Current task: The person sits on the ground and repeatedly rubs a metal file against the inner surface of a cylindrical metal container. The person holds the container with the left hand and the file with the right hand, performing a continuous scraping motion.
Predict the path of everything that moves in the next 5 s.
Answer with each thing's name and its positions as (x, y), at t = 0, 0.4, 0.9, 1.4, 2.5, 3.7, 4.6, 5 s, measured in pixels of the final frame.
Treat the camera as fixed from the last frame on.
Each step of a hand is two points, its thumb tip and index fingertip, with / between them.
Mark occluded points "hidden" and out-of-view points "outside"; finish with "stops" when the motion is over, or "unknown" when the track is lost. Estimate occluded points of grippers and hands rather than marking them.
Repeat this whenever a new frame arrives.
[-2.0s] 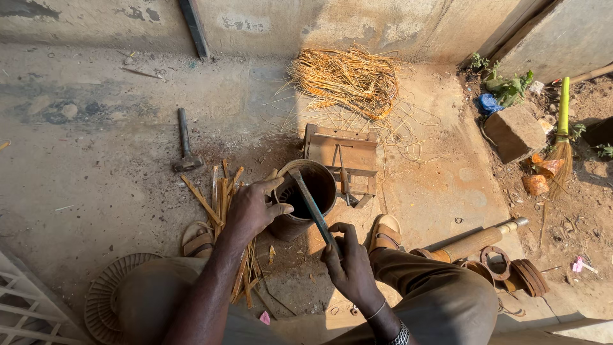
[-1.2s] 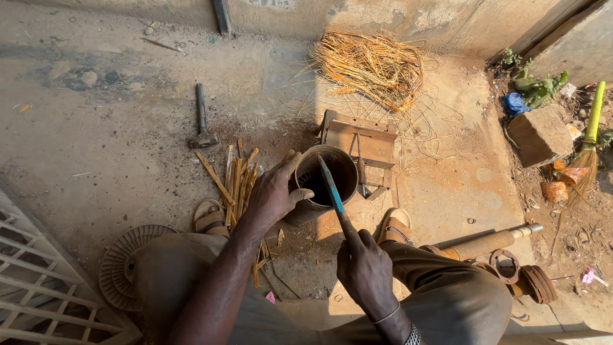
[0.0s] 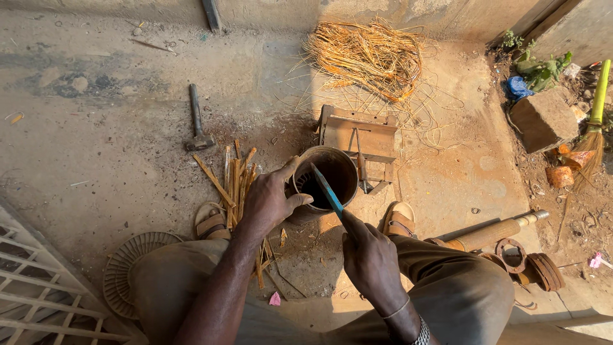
blue metal file: (334, 201) (342, 204) (336, 195) (339, 204) (333, 188) (337, 200) (339, 226) (327, 200)
rusty cylindrical metal container: (322, 182) (323, 182) (320, 181) (320, 182) (317, 180) (307, 174) (313, 180) (316, 182)
left hand: (312, 200)/(291, 158) (311, 200)/(293, 157) (308, 199)/(291, 162) (305, 197)/(289, 162) (308, 191)/(289, 156) (310, 136)/(302, 128) (301, 169)/(296, 141) (296, 172)/(292, 146)
right hand: (348, 239)/(346, 211) (350, 238)/(351, 213) (346, 231)/(351, 209) (348, 237)/(354, 215) (339, 207)/(340, 189) (341, 238)/(343, 221) (334, 260)/(344, 246) (332, 240)/(337, 225)

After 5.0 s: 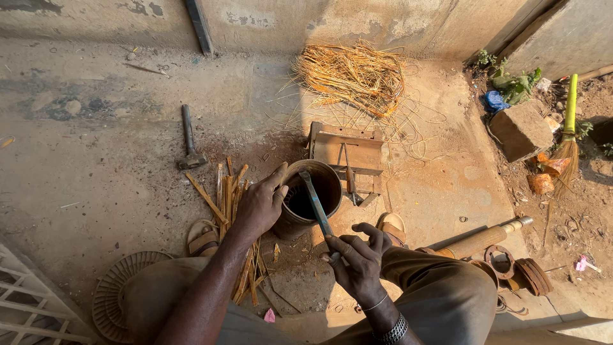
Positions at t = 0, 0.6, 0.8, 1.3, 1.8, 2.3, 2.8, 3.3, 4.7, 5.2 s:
blue metal file: (319, 213) (321, 226) (318, 218) (317, 215) (319, 212) (321, 221) (321, 224) (329, 229) (316, 213) (317, 212)
right hand: (325, 253)/(329, 238) (323, 271)/(330, 252) (323, 260)/(326, 246) (318, 266)/(320, 250) (330, 264)/(331, 251) (320, 281)/(324, 260) (322, 268)/(325, 252) (329, 267)/(336, 256) (323, 259)/(321, 248) (323, 260)/(322, 248)

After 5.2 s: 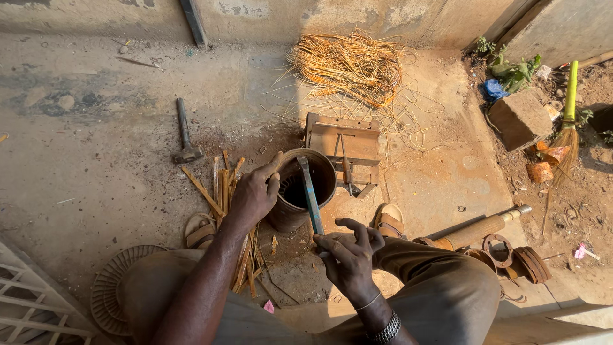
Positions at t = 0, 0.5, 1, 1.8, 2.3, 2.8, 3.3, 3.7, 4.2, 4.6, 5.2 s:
blue metal file: (312, 202) (312, 202) (316, 209) (320, 205) (324, 213) (323, 221) (320, 219) (315, 207) (314, 205) (324, 220) (318, 204)
right hand: (319, 250)/(317, 238) (314, 254)/(313, 239) (316, 250)/(316, 237) (324, 243)/(331, 230) (323, 261)/(338, 249) (330, 257)/(344, 266) (325, 250)/(336, 261) (322, 248)/(329, 252) (324, 249)/(333, 254) (330, 249)/(342, 258) (323, 249)/(337, 254)

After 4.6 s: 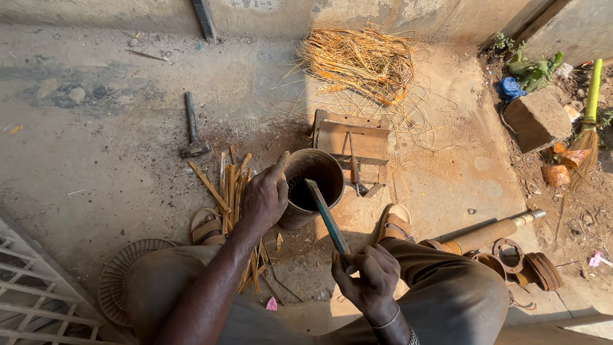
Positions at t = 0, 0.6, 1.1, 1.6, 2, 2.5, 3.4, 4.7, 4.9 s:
blue metal file: (329, 220) (322, 204) (327, 217) (331, 219) (318, 202) (322, 212) (321, 205) (318, 203) (321, 217)
right hand: (334, 250)/(345, 260) (327, 250)/(340, 256) (337, 249)/(356, 270) (340, 236)/(351, 243) (324, 233)/(338, 247) (337, 235)/(353, 260) (327, 242)/(343, 254) (318, 241)/(325, 231) (315, 251)/(324, 244)

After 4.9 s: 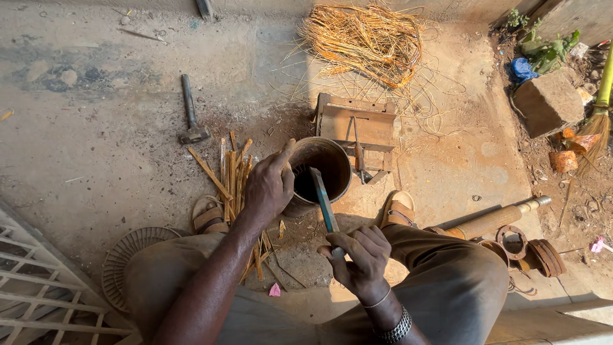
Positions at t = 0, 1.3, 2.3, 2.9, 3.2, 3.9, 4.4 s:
blue metal file: (326, 208) (327, 201) (323, 188) (322, 191) (324, 196) (329, 202) (330, 204)
right hand: (320, 243)/(329, 236) (325, 235)/(335, 221) (332, 228)/(331, 217) (329, 232)/(329, 223) (331, 226)/(329, 218) (330, 238)/(330, 232) (331, 231)/(330, 226)

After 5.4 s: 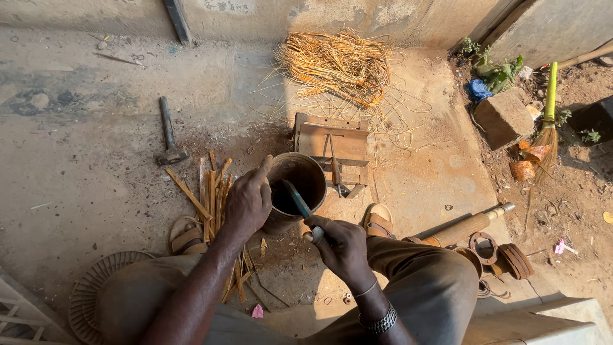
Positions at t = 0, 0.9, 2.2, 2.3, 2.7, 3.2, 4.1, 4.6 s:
blue metal file: (302, 205) (302, 210) (309, 207) (310, 212) (310, 201) (310, 204) (311, 202) (315, 206)
rusty cylindrical metal container: (294, 190) (292, 189) (300, 189) (302, 188) (303, 189) (304, 190) (309, 189) (309, 188)
left hand: (266, 185)/(264, 159) (264, 183)/(261, 156) (273, 184)/(270, 158) (274, 186)/(272, 160) (273, 188)/(272, 160) (274, 189)/(273, 161) (282, 186)/(280, 159) (282, 186)/(279, 157)
right hand: (311, 235)/(311, 224) (303, 243)/(302, 235) (318, 245)/(312, 233) (320, 247)/(312, 230) (325, 231)/(321, 221) (318, 237)/(317, 229) (326, 232)/(323, 220) (325, 236)/(324, 228)

